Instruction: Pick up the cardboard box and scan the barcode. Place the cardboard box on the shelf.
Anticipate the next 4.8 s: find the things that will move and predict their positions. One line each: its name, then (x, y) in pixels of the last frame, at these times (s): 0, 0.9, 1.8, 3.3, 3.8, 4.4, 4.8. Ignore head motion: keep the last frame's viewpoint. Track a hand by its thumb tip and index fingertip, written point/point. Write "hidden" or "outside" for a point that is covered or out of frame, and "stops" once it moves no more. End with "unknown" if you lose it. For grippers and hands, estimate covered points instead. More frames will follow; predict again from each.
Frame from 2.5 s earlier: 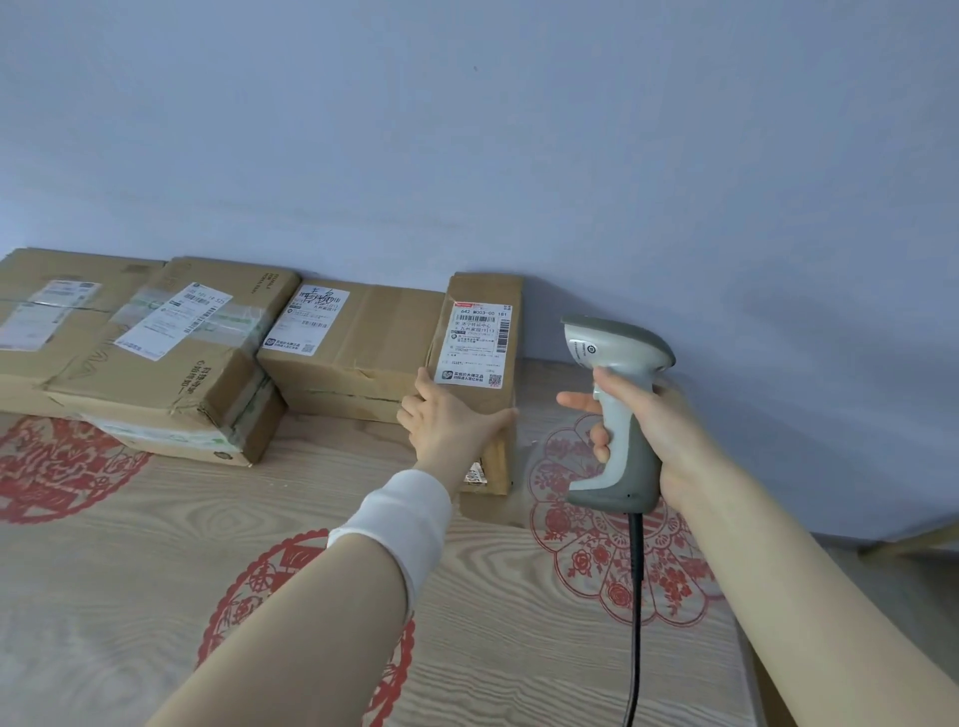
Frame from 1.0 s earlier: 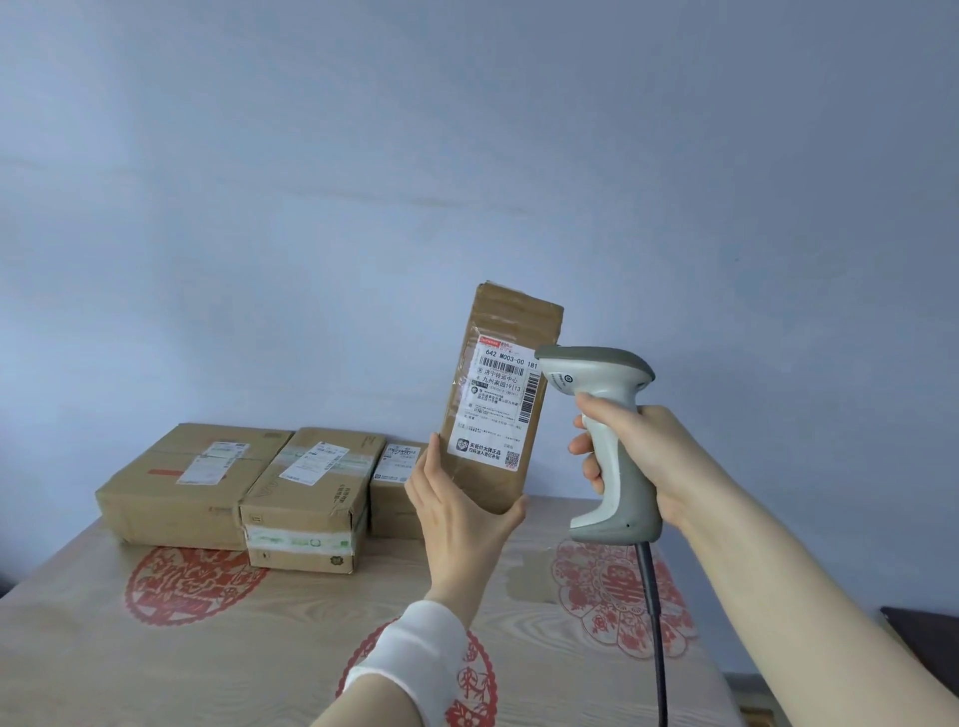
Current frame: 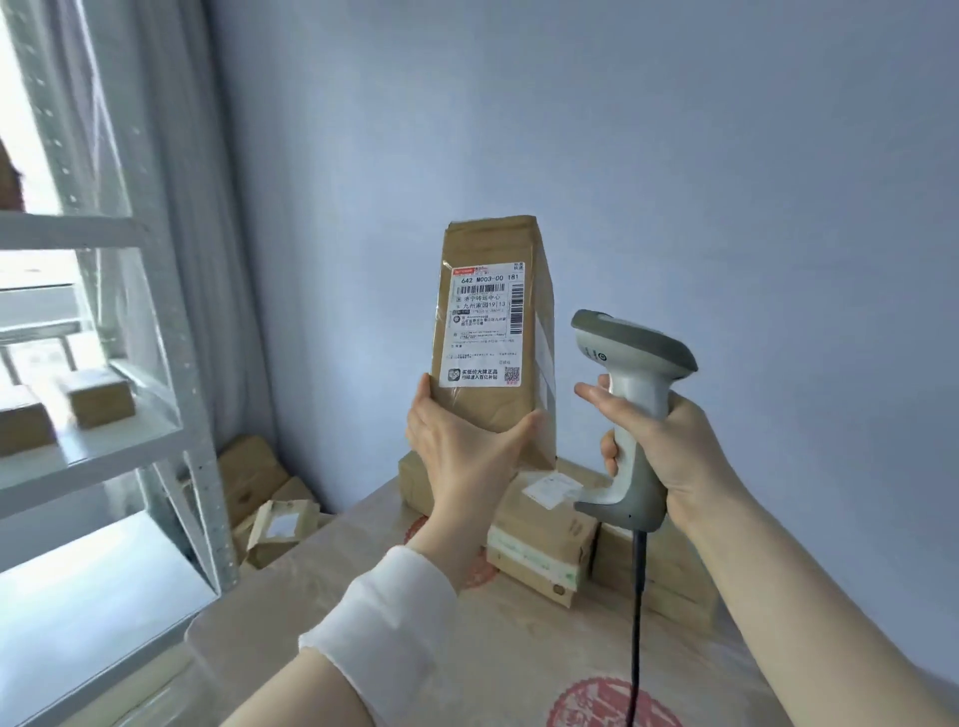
gray barcode scanner: (635, 420) outside outside outside outside (234, 258) (614, 417)
tall narrow box labeled 6085: (493, 339) outside outside outside outside hidden hidden
left hand: (539, 406)/(422, 365) outside outside outside outside (198, 246)/(206, 234) (512, 383)/(515, 374)
right hand: (586, 385)/(592, 390) outside outside outside outside (215, 224)/(219, 239) (590, 368)/(591, 387)

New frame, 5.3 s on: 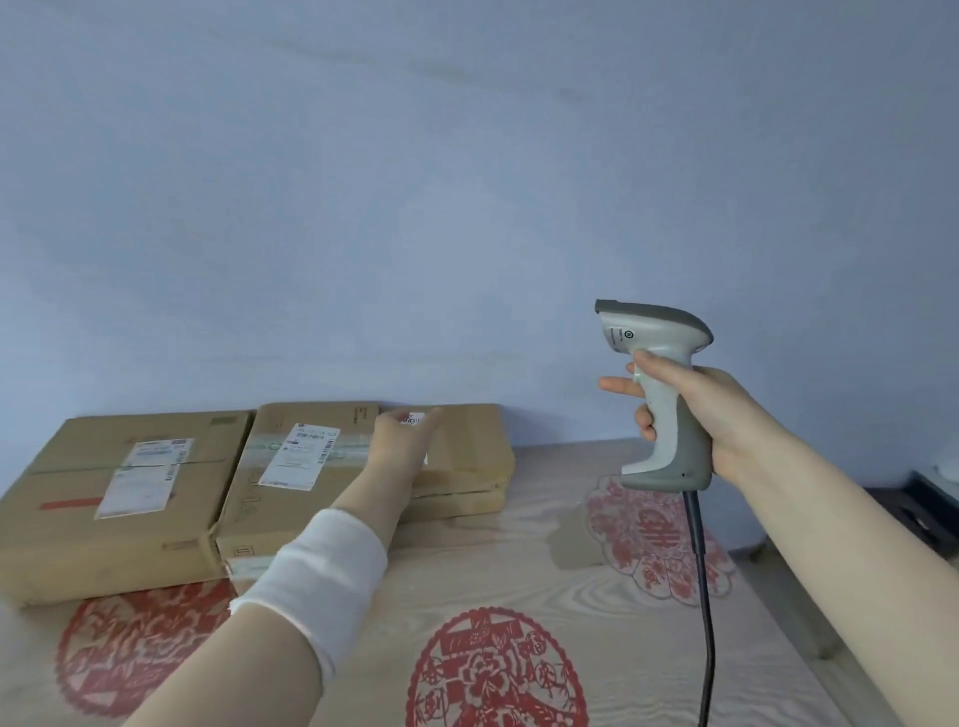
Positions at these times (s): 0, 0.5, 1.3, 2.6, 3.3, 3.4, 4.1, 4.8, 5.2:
gray barcode scanner: (667, 396) (551, 411) (553, 424) (696, 490) (774, 546) (778, 549) (809, 543) (647, 376) hidden
plain cardboard box with scribbled label: (453, 457) (453, 457) (453, 448) (540, 407) (569, 417) (569, 417) (572, 416) (148, 340) hidden
left hand: (439, 406)/(408, 411) (421, 431)/(395, 478) (441, 463)/(416, 475) (528, 467)/(439, 481) (555, 491)/(447, 495) (556, 491)/(446, 496) (560, 497)/(447, 505) (64, 553)/outside unknown
right hand: (627, 351)/(620, 368) (524, 388)/(526, 402) (531, 405)/(528, 414) (650, 440)/(638, 469) (710, 476)/(708, 520) (711, 478)/(711, 527) (747, 475)/(728, 511) (566, 331)/(580, 337) unknown

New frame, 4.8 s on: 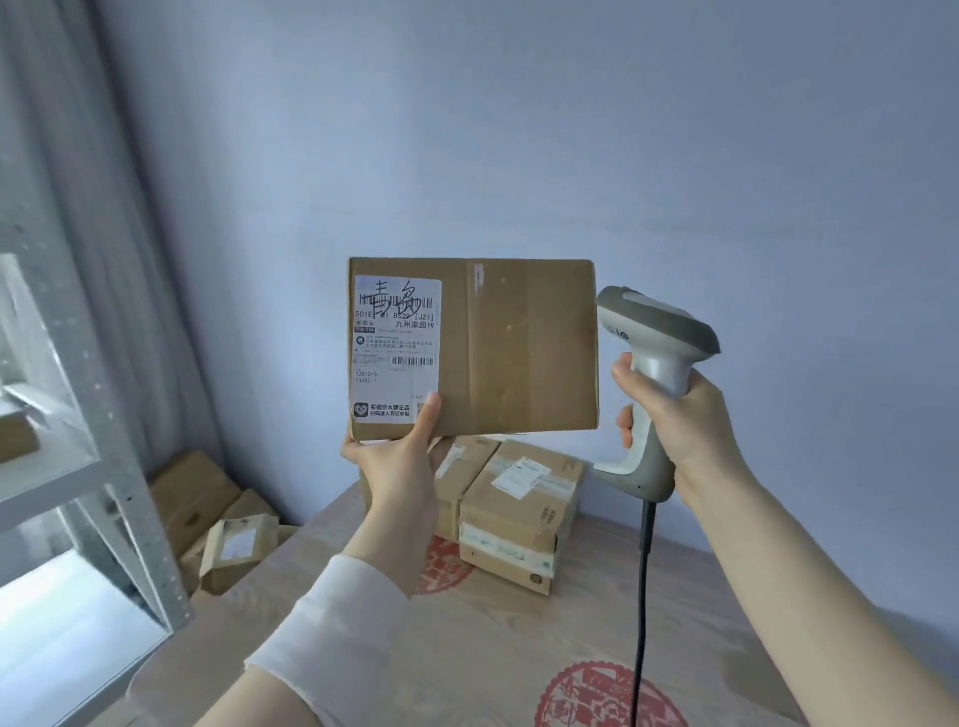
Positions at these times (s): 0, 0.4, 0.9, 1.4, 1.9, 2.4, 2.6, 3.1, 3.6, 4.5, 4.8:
gray barcode scanner: (655, 393) (293, 322) outside outside hidden outside outside outside outside outside outside
plain cardboard box with scribbled label: (472, 348) (92, 273) outside hidden hidden outside outside outside outside outside outside
left hand: (439, 397)/(380, 414) (33, 329)/outside outside unknown
right hand: (611, 362)/(620, 368) (243, 292)/(259, 307) outside outside unknown

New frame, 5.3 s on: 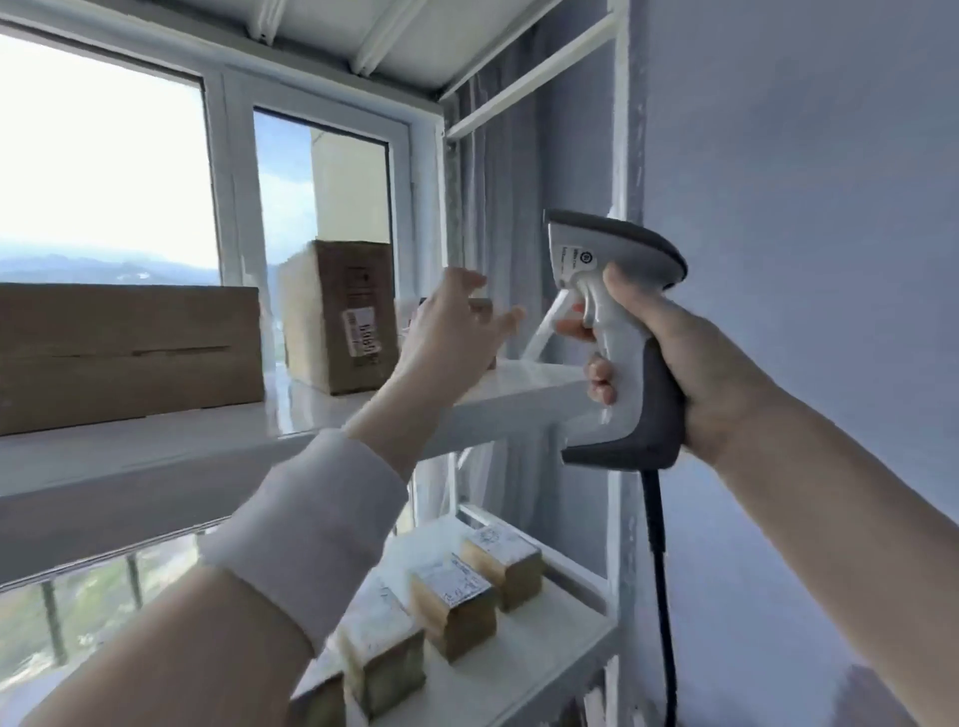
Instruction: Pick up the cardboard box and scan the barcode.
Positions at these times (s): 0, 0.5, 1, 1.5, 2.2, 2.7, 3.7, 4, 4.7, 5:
gray barcode scanner: (626, 342) outside outside outside outside outside outside outside outside outside
left hand: (523, 299)/(485, 271) outside outside outside outside outside outside outside outside outside
right hand: (589, 268)/(565, 317) outside outside outside outside outside outside outside outside outside

